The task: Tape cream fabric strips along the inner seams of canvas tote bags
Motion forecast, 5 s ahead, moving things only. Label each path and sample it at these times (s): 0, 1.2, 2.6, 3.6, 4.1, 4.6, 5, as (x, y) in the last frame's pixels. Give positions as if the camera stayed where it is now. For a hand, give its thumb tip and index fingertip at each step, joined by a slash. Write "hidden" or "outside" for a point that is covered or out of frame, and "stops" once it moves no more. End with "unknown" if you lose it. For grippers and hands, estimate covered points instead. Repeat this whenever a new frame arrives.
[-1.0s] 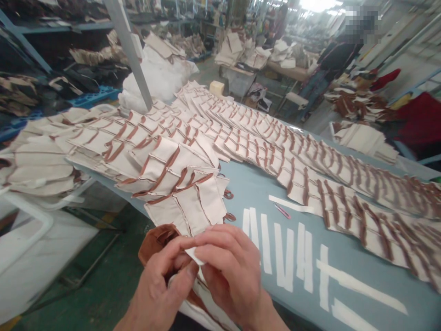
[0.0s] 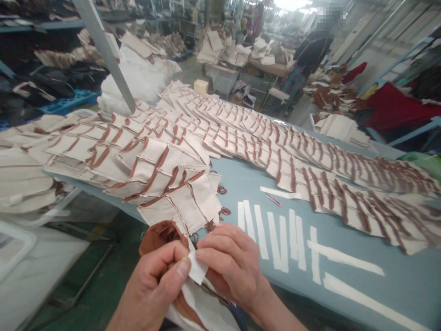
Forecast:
cream canvas tote bag with brown lining: (193, 294) (200, 305) (170, 263) (201, 290) (191, 294) (181, 280) (200, 265)
cream fabric strip: (196, 266) (204, 276) (219, 287) (203, 255) (196, 263) (192, 269) (210, 261)
left hand: (201, 257)/(177, 286) (201, 253)/(187, 281) (161, 227)/(161, 228) (205, 253)/(198, 262) (182, 253)/(191, 260) (155, 230)/(164, 261) (181, 254)/(180, 273)
right hand: (203, 262)/(192, 259) (197, 278)/(213, 286) (228, 293)/(212, 286) (212, 264)/(212, 232) (192, 259)/(201, 270) (211, 283)/(207, 290) (224, 276)/(217, 280)

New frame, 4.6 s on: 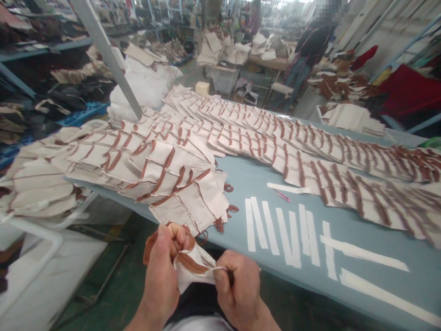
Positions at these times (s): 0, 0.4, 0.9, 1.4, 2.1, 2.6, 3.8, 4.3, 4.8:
cream canvas tote bag with brown lining: (193, 267) (211, 255) (212, 262) (210, 258) (212, 256) (212, 257) (197, 267) (199, 266) (200, 255)
cream fabric strip: (203, 257) (220, 251) (221, 256) (217, 254) (239, 254) (250, 245) (221, 262) (223, 262) (225, 259)
left hand: (168, 221)/(177, 251) (192, 245)/(192, 263) (187, 261)/(173, 284) (190, 250)/(183, 267) (205, 243)/(202, 269) (214, 244)/(208, 272) (206, 243)/(186, 273) (206, 241)/(187, 272) (217, 255)/(210, 274)
right hand: (221, 270)/(218, 278) (234, 264)/(228, 269) (220, 274)/(216, 282) (219, 263)/(215, 269) (248, 249)/(245, 257) (251, 236)/(248, 250) (219, 253)/(226, 273) (219, 253)/(226, 270) (225, 250)/(226, 264)

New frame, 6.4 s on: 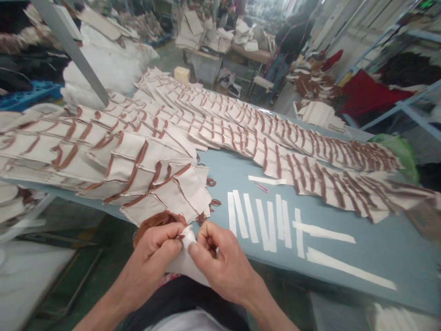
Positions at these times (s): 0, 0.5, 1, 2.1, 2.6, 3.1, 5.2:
cream canvas tote bag with brown lining: (181, 256) (177, 249) (174, 249) (200, 256) (201, 255) (204, 259) (169, 268)
cream fabric strip: (189, 241) (196, 245) (197, 271) (195, 285) (192, 285) (205, 291) hidden
left hand: (183, 242)/(182, 260) (196, 235)/(190, 252) (187, 225)/(182, 248) unknown
right hand: (190, 244)/(203, 254) (190, 246)/(202, 253) (216, 314)/(230, 323) (202, 252)/(219, 254) (192, 239)/(217, 253) (212, 257)/(210, 268) (197, 234)/(200, 237)

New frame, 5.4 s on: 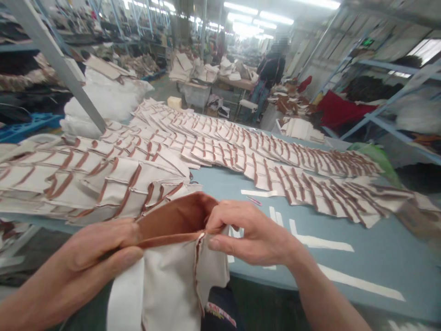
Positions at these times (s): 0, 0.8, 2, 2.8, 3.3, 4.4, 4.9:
cream canvas tote bag with brown lining: (172, 271) (197, 283) (176, 291) (164, 285) (158, 294) (164, 292) (171, 273)
right hand: (203, 240)/(210, 245) (208, 262)/(221, 262) (183, 254)/(190, 257) (175, 249)/(188, 252) (176, 249)/(181, 256) (179, 244)/(183, 246) (181, 237)/(186, 239)

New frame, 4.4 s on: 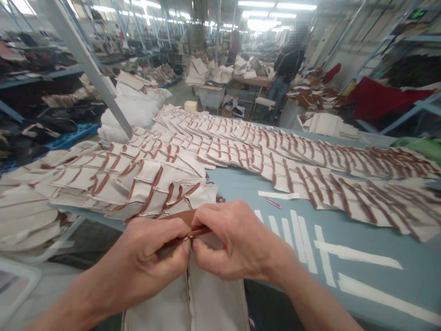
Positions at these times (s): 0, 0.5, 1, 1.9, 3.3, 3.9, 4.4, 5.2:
cream canvas tote bag with brown lining: (187, 285) (193, 267) (191, 255) (194, 245) (202, 243) (199, 258) (206, 275) (208, 300)
left hand: (181, 242)/(178, 261) (179, 230)/(181, 245) unknown
right hand: (200, 241)/(203, 243) (202, 235)/(206, 237) (204, 230)/(208, 229) (208, 222)/(215, 227) (229, 219)/(236, 227) (211, 232)/(217, 238) (209, 244)/(220, 244) (210, 261)/(219, 263)

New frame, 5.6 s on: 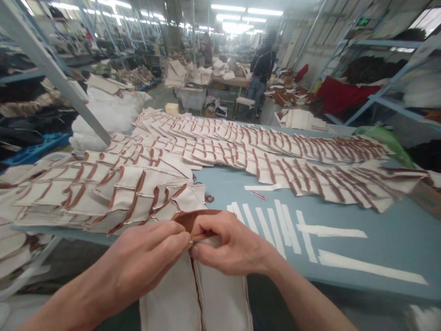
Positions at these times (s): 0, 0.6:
left hand: (179, 243)/(185, 253) (179, 248)/(195, 249)

